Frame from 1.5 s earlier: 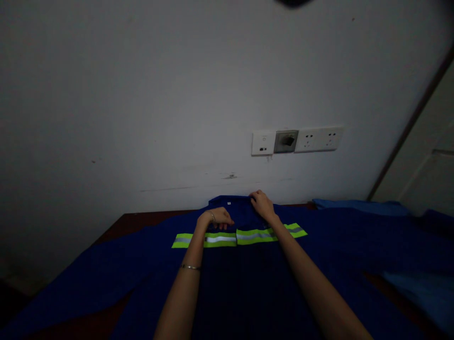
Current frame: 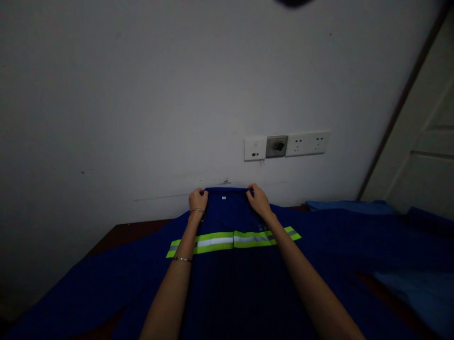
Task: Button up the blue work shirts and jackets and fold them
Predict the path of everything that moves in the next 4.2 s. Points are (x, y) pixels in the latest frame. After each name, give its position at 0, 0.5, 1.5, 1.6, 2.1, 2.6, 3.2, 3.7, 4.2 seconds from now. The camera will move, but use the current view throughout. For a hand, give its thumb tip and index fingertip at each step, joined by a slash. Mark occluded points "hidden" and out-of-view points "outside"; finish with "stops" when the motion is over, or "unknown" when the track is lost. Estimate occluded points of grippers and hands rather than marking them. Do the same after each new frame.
dark blue work jacket with reflective stripe: (236, 277) (236, 276) (236, 276) (236, 276) (235, 278) (236, 281) (236, 285) stops
left hand: (206, 191)/(206, 192) (206, 193)/(206, 195) (210, 199)/(211, 201) (210, 200)/(211, 201) (208, 206)/(206, 203) (226, 238)/(233, 234) (223, 246)/(229, 236) unknown
right hand: (249, 191)/(248, 189) (240, 197)/(240, 195) (249, 192)/(249, 192) (250, 193)/(250, 194) (246, 196)/(249, 194) (241, 232)/(238, 231) (238, 251)/(234, 236) stops

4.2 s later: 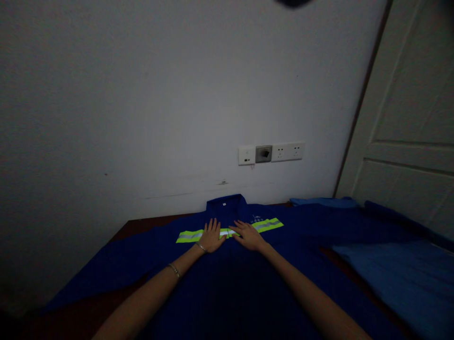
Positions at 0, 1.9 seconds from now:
left hand: (226, 236)/(220, 223) (208, 234)/(209, 231)

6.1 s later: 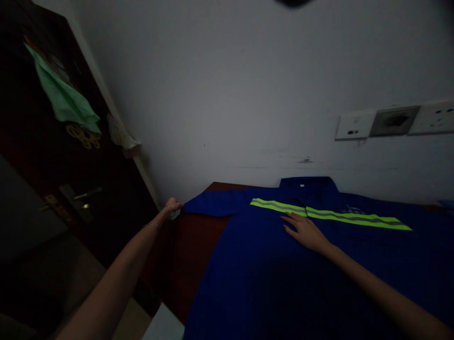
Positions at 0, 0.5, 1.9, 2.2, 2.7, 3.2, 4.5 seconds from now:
dark blue work jacket with reflective stripe: hidden (309, 252) (309, 253) (309, 253) (311, 258) (325, 266) (317, 258)
right hand: (285, 227)/(281, 218) (258, 203)/(255, 200) (249, 217)/(249, 204) (249, 217)/(249, 204) (257, 193)/(258, 189) (292, 187)/(299, 179) outside

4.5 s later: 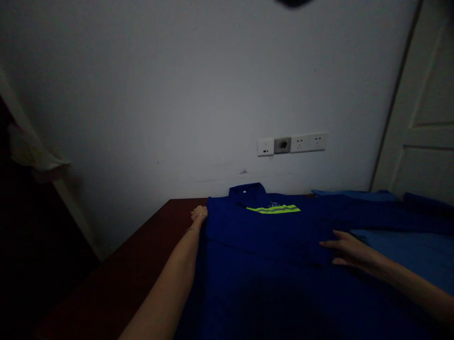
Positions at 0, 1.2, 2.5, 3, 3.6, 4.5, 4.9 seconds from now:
dark blue work jacket with reflective stripe: (253, 247) (259, 245) (260, 246) (263, 245) (268, 246) stops
left hand: (204, 207)/(202, 211) (209, 208)/(206, 210) (208, 211)/(205, 212) (256, 205)/(257, 204) (328, 254)/(337, 256) (317, 255)/(326, 256) (328, 249)/(319, 248)
right hand: (317, 242)/(317, 231) (332, 257)/(339, 243) (327, 253)/(324, 241) (348, 247)/(340, 245) (347, 271)/(334, 264) (340, 261)/(334, 262) (342, 262)/(333, 262)

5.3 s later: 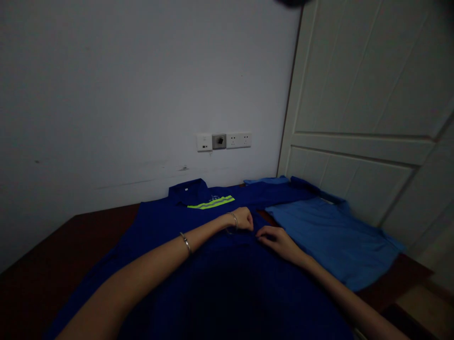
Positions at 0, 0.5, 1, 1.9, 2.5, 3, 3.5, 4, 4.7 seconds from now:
left hand: (251, 230)/(253, 230) (254, 231)/(256, 231) (256, 230)/(257, 229) (243, 233)/(246, 229) (259, 250)/(264, 239) (255, 235)/(254, 234) (260, 250)/(261, 247) (259, 256)/(266, 249) (253, 251)/(254, 252)
right hand: (260, 238)/(256, 239) (256, 236)/(253, 238) (255, 235)/(256, 238) (265, 243)/(263, 246) (262, 230)/(258, 221) (258, 223)/(253, 220) stops

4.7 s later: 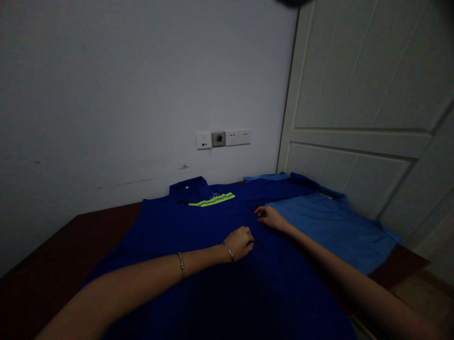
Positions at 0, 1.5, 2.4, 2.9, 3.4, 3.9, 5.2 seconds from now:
dark blue work jacket with reflective stripe: (206, 245) (207, 244) (209, 237) (207, 238) (208, 237) (202, 238) (194, 245)
left hand: (254, 246)/(255, 246) (247, 214)/(252, 216) (238, 207)/(242, 208) (237, 207)/(241, 208) (237, 208)/(242, 208) (236, 161)/(240, 165) (120, 215)/(120, 215)
right hand: (260, 220)/(255, 215) (281, 210)/(273, 208) (320, 183)/(319, 181) (313, 184)/(312, 185) (299, 157)/(300, 157) (264, 138)/(264, 138) (238, 192)/(238, 192)

